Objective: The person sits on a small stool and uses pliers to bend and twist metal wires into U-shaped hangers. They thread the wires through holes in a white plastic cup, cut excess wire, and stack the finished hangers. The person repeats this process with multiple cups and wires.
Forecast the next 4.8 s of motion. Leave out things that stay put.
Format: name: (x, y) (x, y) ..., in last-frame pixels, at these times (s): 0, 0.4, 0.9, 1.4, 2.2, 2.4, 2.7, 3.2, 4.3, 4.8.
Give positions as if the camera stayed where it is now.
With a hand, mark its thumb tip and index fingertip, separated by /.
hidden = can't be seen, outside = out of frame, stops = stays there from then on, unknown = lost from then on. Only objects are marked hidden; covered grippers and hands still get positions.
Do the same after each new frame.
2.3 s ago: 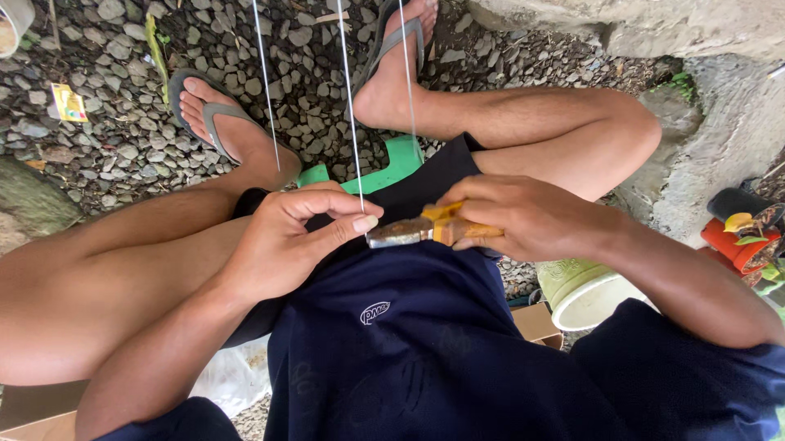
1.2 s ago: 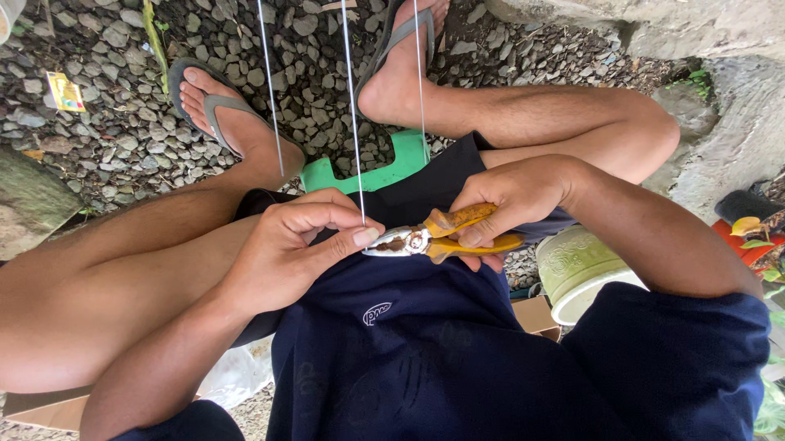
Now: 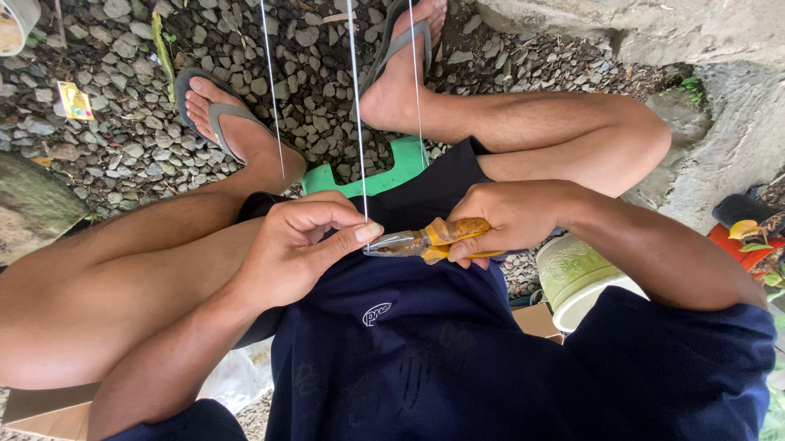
yellow-handled pliers: (434, 239) (434, 234) (476, 162) outside outside stops
three-strand metal wire hanger: (359, 123) (356, 123) (340, 94) (324, 54) (356, 1) outside outside outside (376, 44) (349, 76)
left hand: (368, 235)/(373, 236) (366, 234)/(371, 233) (350, 221)/(360, 215) (351, 240)/(355, 215) (377, 250)/(382, 226) (380, 252)/(385, 227) (376, 253)/(383, 228) (382, 252)/(388, 226) (317, 179)/(299, 149) (362, 217)/(374, 192)
right hand: (449, 260)/(462, 264) (448, 256)/(456, 254) (493, 191)/(478, 176) outside (314, 98)/(292, 136) (304, 103)/(283, 146) (339, 94)/(325, 133) (309, 101)/(288, 149) (362, 116)/(347, 127) (430, 63)/(458, 26)

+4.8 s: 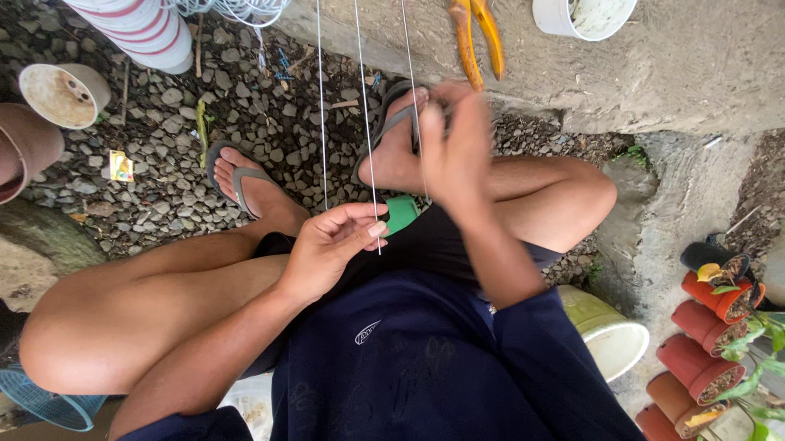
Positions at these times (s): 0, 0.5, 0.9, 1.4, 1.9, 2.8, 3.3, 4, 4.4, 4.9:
yellow-handled pliers: (472, 18) (481, 52) (461, 221) (443, 250) (442, 249) (441, 254) (436, 244) (433, 234) (437, 252) (435, 254)
three-strand metal wire hanger: (367, 123) (367, 149) (368, 160) (378, 167) (379, 167) (375, 163) stops
left hand: (375, 227)/(384, 210) (373, 232)/(387, 221) (376, 240)/(386, 240) (386, 242)/(394, 244) (385, 243)/(394, 244) (384, 243)/(390, 245) (385, 246)/(389, 247) (378, 246)/(382, 247) stops
right hand: (425, 111)/(443, 89) (466, 48)/(488, 31) (470, 250)/(468, 235) (462, 279)/(454, 262) (464, 272)/(460, 256) (453, 272)/(445, 246) (453, 241)/(449, 213) (456, 244)/(465, 225) (460, 268)/(447, 271) (458, 264)/(461, 277)

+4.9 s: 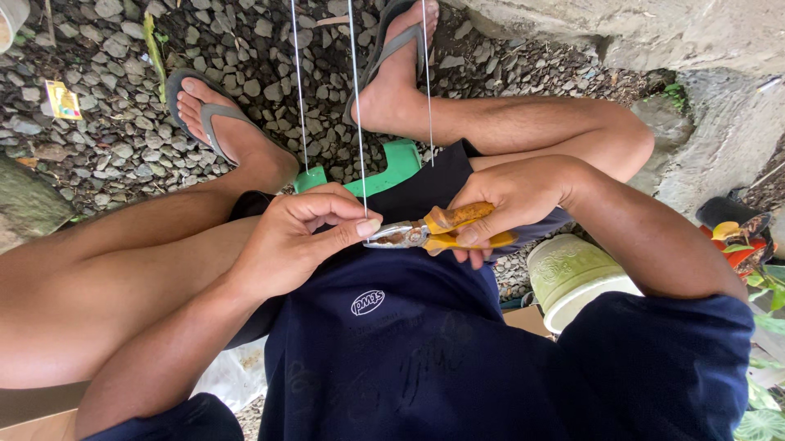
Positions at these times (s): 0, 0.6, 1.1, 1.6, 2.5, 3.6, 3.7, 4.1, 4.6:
yellow-handled pliers: (434, 232) (437, 234) (437, 235) (433, 239) (452, 206) outside outside outside (441, 52)
three-strand metal wire hanger: (358, 120) (356, 119) (355, 118) (364, 119) (343, 111) (347, 81) (348, 78) (343, 71) (333, 52)
left hand: (365, 227)/(376, 221) (366, 229)/(375, 224) (365, 229)/(373, 226) (369, 233)/(373, 233) (348, 218)/(360, 210) stops
right hand: (460, 244)/(462, 256) (464, 250)/(467, 263) (462, 246)/(485, 258) (455, 265)/(478, 266) (473, 231)/(475, 219) (423, 97)/(449, 65) (392, 110)/(389, 96) (376, 59)/(367, 66) (453, 50)/(463, 26)

